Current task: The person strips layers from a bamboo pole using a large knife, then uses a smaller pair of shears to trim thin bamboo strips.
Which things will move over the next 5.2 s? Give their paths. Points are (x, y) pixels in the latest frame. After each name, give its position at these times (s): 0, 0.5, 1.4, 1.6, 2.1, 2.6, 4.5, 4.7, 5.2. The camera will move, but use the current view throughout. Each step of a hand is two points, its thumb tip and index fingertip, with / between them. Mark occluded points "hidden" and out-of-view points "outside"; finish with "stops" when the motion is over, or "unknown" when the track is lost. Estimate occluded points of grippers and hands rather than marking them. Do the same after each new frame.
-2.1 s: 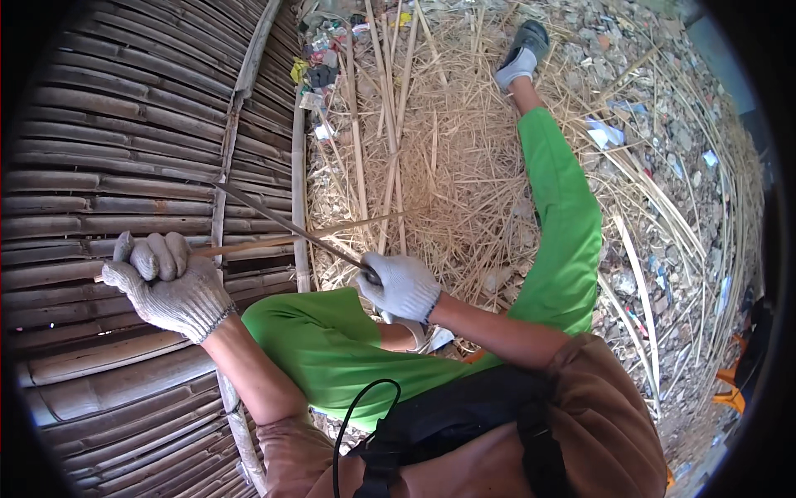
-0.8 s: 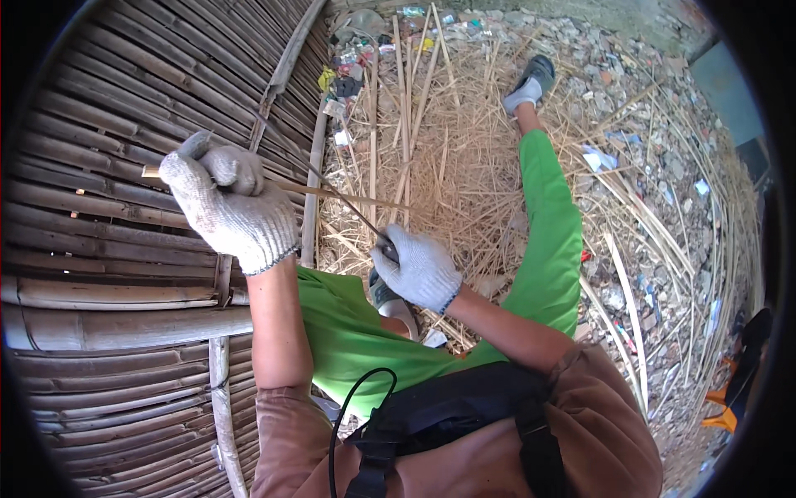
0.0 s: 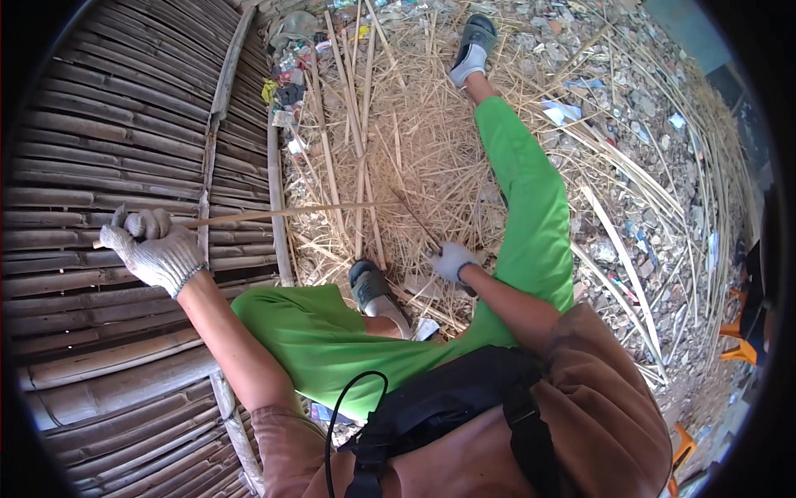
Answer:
thin bamboo strip: (255, 215) (253, 224) (264, 223) (253, 221) (246, 223) (258, 224) (240, 237) (231, 235) (227, 237)
left hand: (98, 226)/(121, 211) (100, 243)/(123, 227) (105, 235)/(117, 209) (97, 241)/(126, 220) (92, 242)/(127, 215) (96, 251)/(124, 226) (94, 268)/(118, 254) (93, 266)/(122, 242) (94, 268)/(121, 241)
right hand: (430, 258)/(437, 259) (435, 257)/(443, 256) (435, 262)/(446, 261) (416, 262)/(425, 263) (402, 257)/(414, 258) (403, 258)/(412, 258) (430, 257)/(439, 262) stops

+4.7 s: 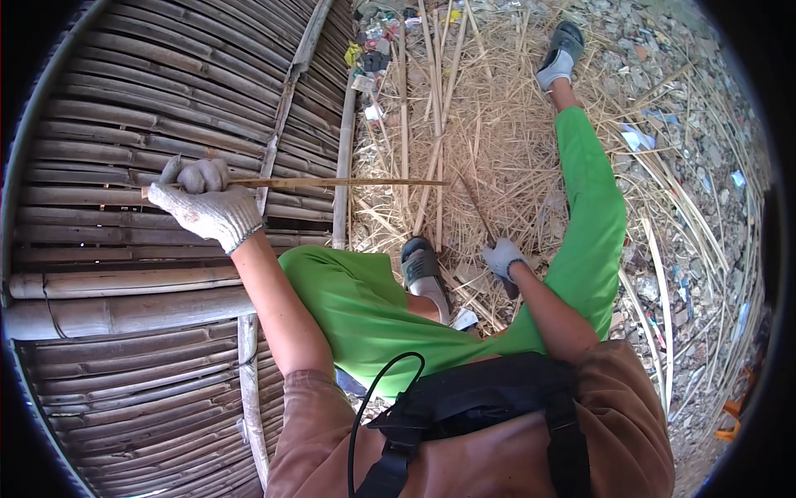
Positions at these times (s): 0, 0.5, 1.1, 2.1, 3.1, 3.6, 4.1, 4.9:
thin bamboo strip: (305, 182) (301, 182) (308, 180) (373, 98) (357, 121) (344, 107) (397, 90) (484, 147)
large knife (machete): (484, 224) (485, 225) (488, 227) (486, 228) (496, 226) (500, 197) (502, 142) (548, 41)
left hand: (147, 184)/(184, 167) (148, 186)/(184, 166) (158, 191)/(178, 161) (383, 85)/(376, 77) (320, 67)/(327, 74) (300, 74)/(321, 65) (357, 50)/(375, 40) (464, 235)/(483, 216)
right hand: (485, 251)/(492, 259) (486, 251)/(492, 261) (485, 249)/(492, 262) (491, 254)/(503, 250) (499, 254)/(510, 254) (492, 230)/(503, 232) (482, 200)/(494, 187) (536, 90)/(535, 105)

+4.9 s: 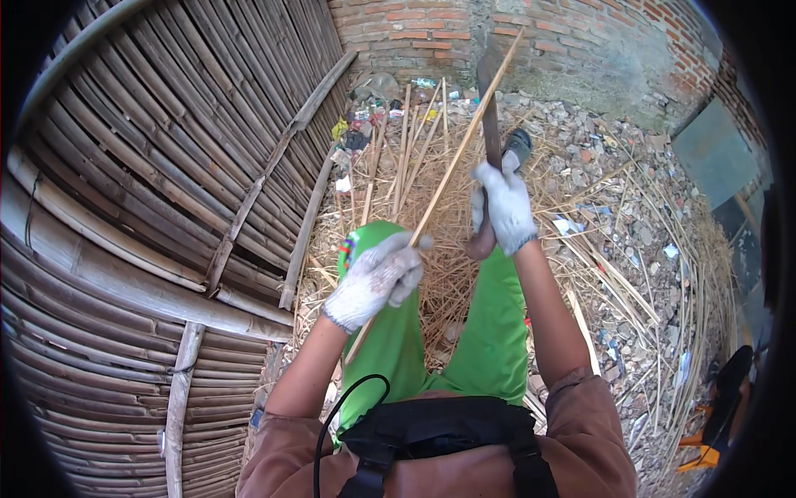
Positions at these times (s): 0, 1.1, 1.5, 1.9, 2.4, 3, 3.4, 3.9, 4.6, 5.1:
thin bamboo strip: (435, 199) (420, 274) (428, 257) (432, 255) (428, 269) (420, 282) (422, 276) (423, 269) (417, 280) (423, 266)
large knife (machete): (491, 137) (425, 242) (417, 249) (408, 262) (399, 283) (440, 233) (407, 282) (404, 276) (432, 245) (403, 273)
left hand: (415, 255)/(427, 250) (413, 294)/(420, 300) (420, 291)/(425, 299) (414, 302)/(419, 307) (406, 315)/(414, 319) (394, 329)/(401, 334) (389, 333)/(396, 338) (389, 330)/(397, 334) (374, 351)/(383, 356) (397, 318)/(403, 326)
right hand: (477, 170)/(475, 182) (464, 271)/(470, 267) (459, 273)/(466, 267) (454, 278)/(459, 275) (455, 296)/(460, 291) (472, 262)/(476, 261) (452, 291)/(457, 285) (446, 297)/(453, 292) (470, 271)/(473, 268) (451, 285)/(455, 281)

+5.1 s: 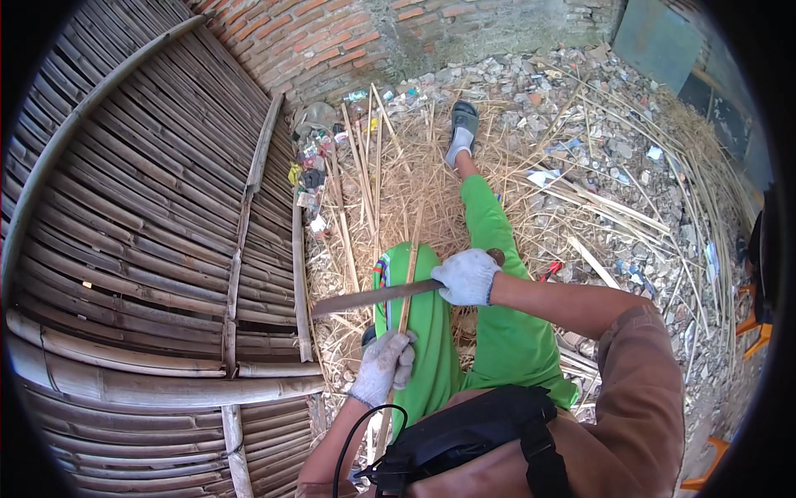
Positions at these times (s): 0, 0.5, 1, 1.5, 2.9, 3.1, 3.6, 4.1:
thin bamboo strip: (409, 280) (410, 301) (412, 307) (408, 309) (404, 284) (407, 284) (411, 271) (413, 273)
large knife (machete): (396, 291) (398, 291) (405, 290) (423, 237) (537, 227) (512, 220) (406, 288) (429, 231)
left hand: (402, 339)/(412, 343) (400, 366)/(409, 372) (403, 373)/(404, 376) (400, 382)/(401, 386) (384, 388)/(391, 387) (389, 381)/(395, 383) (389, 368)/(400, 372) (395, 371)/(404, 376)
right hand: (446, 285)/(449, 280) (448, 279)/(452, 273) (453, 284)/(456, 277) (460, 253)/(462, 247) (539, 255)/(543, 261) (513, 242)/(515, 243) (452, 287)/(457, 280) (462, 258)/(466, 252)

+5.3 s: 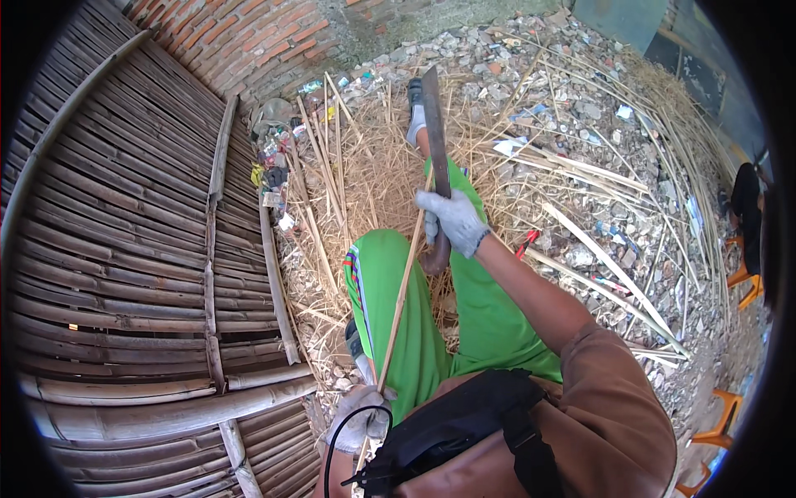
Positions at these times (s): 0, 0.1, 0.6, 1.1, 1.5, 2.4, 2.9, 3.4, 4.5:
thin bamboo strip: (404, 284) (400, 283) (405, 293) (405, 297) (406, 301) (416, 288) (403, 260) (373, 251) (391, 269)
large knife (machete): (439, 162) (429, 167) (408, 202) (407, 223) (406, 221) (467, 127) (421, 169) (432, 203) (443, 339)
left hand: (377, 393)/(392, 396) (380, 389)/(395, 390) (402, 339)/(415, 339) (403, 338)/(413, 333) (397, 358)/(412, 352) (375, 401)/(387, 393) (374, 385)/(384, 389) (369, 379)/(379, 378) (399, 335)/(408, 330)
right hand: (415, 197)/(423, 208) (409, 207)/(417, 218) (402, 258)/(418, 271) (405, 275)/(417, 289) (405, 278)/(422, 294) (450, 164)/(449, 169) (416, 201)/(419, 209) (422, 236)/(425, 232) (426, 300)/(430, 303)

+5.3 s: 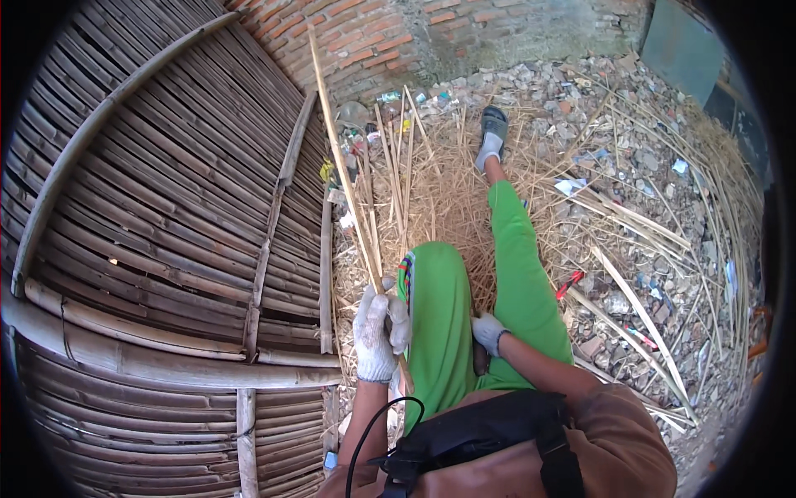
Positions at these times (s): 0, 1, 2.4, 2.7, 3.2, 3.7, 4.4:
thin bamboo strip: (363, 243) (331, 263) (353, 281) (428, 268) (442, 261) (442, 260) (441, 276)
large knife (machete): (480, 355) (469, 357) (483, 356) (472, 359) (473, 357) (513, 236) (433, 271)
left hand: (376, 295)/(387, 281) (339, 282)/(347, 273) (314, 290)/(328, 274) (404, 326)/(406, 317) (403, 334)/(415, 324) (410, 346)/(415, 350) (433, 324)/(440, 328)
right hand: (465, 318)/(463, 321) (456, 325)/(454, 330) (469, 315)/(465, 316) (462, 318)/(467, 320) (465, 315)/(469, 317) (496, 278)/(502, 261) (478, 278)/(481, 272)

